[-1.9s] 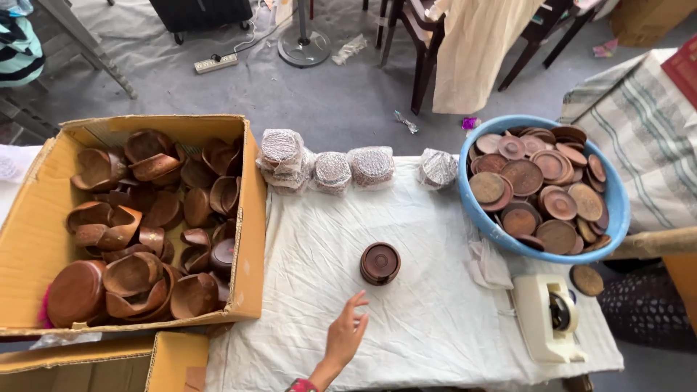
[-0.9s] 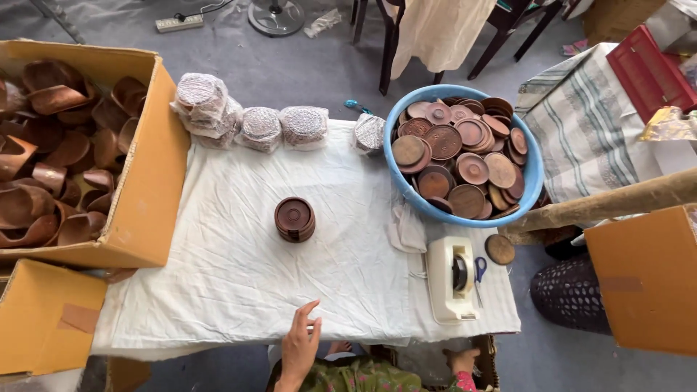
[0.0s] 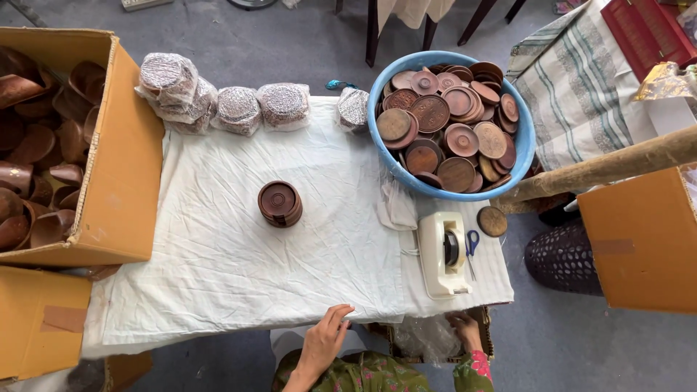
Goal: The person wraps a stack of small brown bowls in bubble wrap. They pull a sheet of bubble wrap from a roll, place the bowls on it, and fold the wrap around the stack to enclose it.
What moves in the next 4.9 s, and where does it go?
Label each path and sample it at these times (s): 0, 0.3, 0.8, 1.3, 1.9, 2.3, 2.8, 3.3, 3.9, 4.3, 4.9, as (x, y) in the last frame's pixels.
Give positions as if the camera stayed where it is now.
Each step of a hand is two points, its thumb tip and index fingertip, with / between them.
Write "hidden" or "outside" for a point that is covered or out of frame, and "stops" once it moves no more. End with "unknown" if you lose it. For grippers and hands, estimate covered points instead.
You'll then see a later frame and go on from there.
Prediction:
clear bubble wrap sheet: (427, 338) (446, 327) (454, 331) (467, 336) (441, 371) (431, 356) (402, 344) (391, 337) (337, 300) (300, 306) (438, 337)
left hand: (346, 322)/(348, 306) (338, 318)/(340, 302) (354, 318)/(358, 306) (431, 349)/(434, 314) (428, 383)/(436, 380) (404, 375)/(415, 370) (370, 354)/(381, 350) (363, 329)/(371, 325) (279, 271)/(284, 264) (277, 272)/(283, 263) (421, 345)/(427, 337)
right hand: (447, 315)/(449, 311) (496, 314)/(496, 314) (522, 316)/(516, 311) (502, 302)/(500, 299) (416, 333)/(437, 307) (461, 317)/(458, 313) (473, 301)/(469, 297) (437, 309)/(439, 309) (462, 314)/(466, 313) (447, 308)/(472, 309) (462, 317)/(454, 320)

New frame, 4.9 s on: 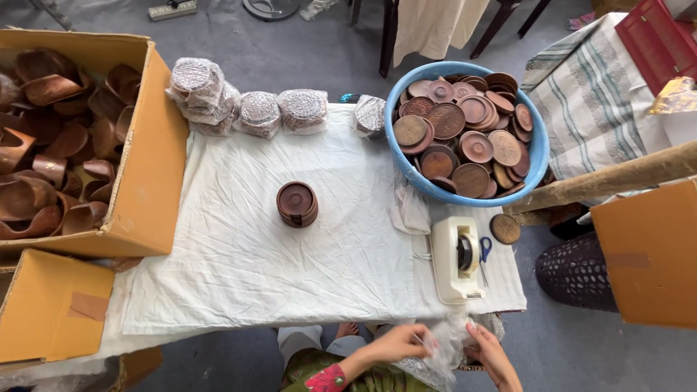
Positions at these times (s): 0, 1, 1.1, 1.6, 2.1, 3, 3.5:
clear bubble wrap sheet: (444, 346) (385, 338) (342, 310) (324, 287) (319, 270) (314, 267) (315, 275)
left hand: (428, 352)/(434, 345) (356, 318)/(348, 306) (307, 291)/(304, 284) (285, 287)/(288, 282) (293, 285)/(295, 273) (221, 227)/(219, 226) (285, 254)/(290, 252)
right hand: (469, 328)/(461, 330) (428, 372)/(425, 360) (442, 364)/(441, 357) (442, 345)/(468, 333) unknown

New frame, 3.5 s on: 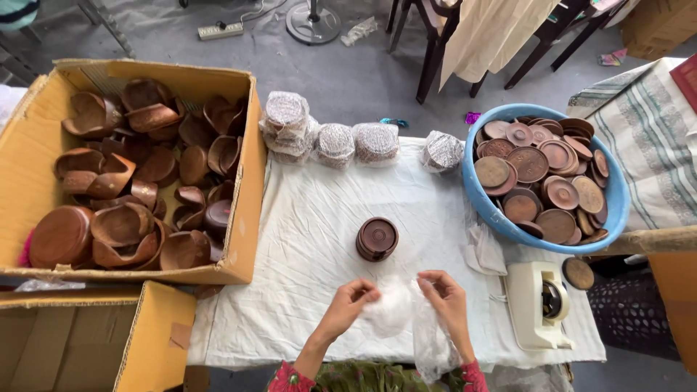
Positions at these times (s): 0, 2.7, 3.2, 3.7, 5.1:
clear bubble wrap sheet: (408, 318) hidden hidden (380, 323) (393, 287)

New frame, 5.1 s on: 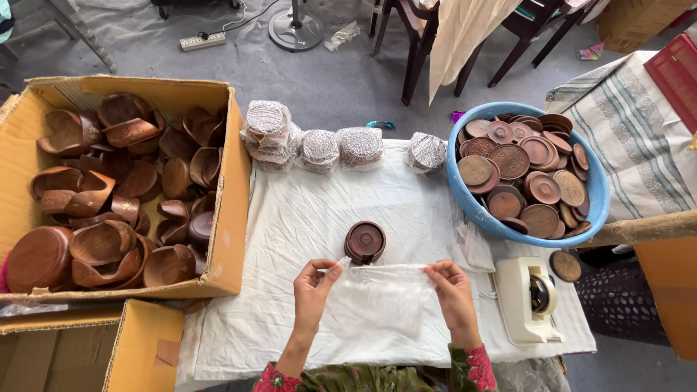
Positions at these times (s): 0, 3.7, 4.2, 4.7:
left hand: (340, 270)/(337, 268) (374, 341)/(376, 338) (375, 343)/(378, 340) (431, 357)/(431, 352)

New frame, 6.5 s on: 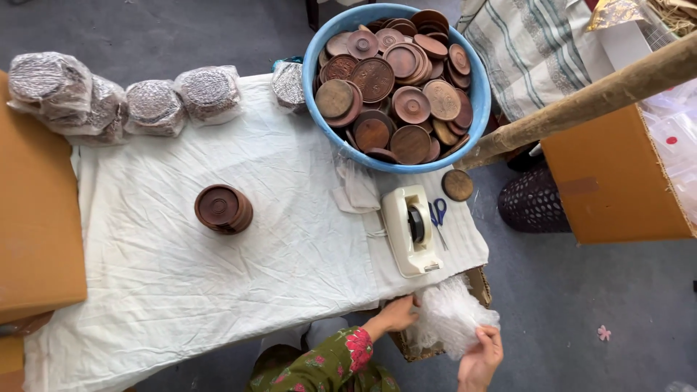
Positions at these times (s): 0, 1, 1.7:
clear bubble wrap sheet: (452, 316) (331, 296) (291, 297)
left hand: (418, 316)/(417, 303) (308, 308)/(297, 301) (273, 322)/(268, 319)
right hand: (481, 330)/(482, 329) (382, 313)/(394, 293) (425, 292)/(437, 283)

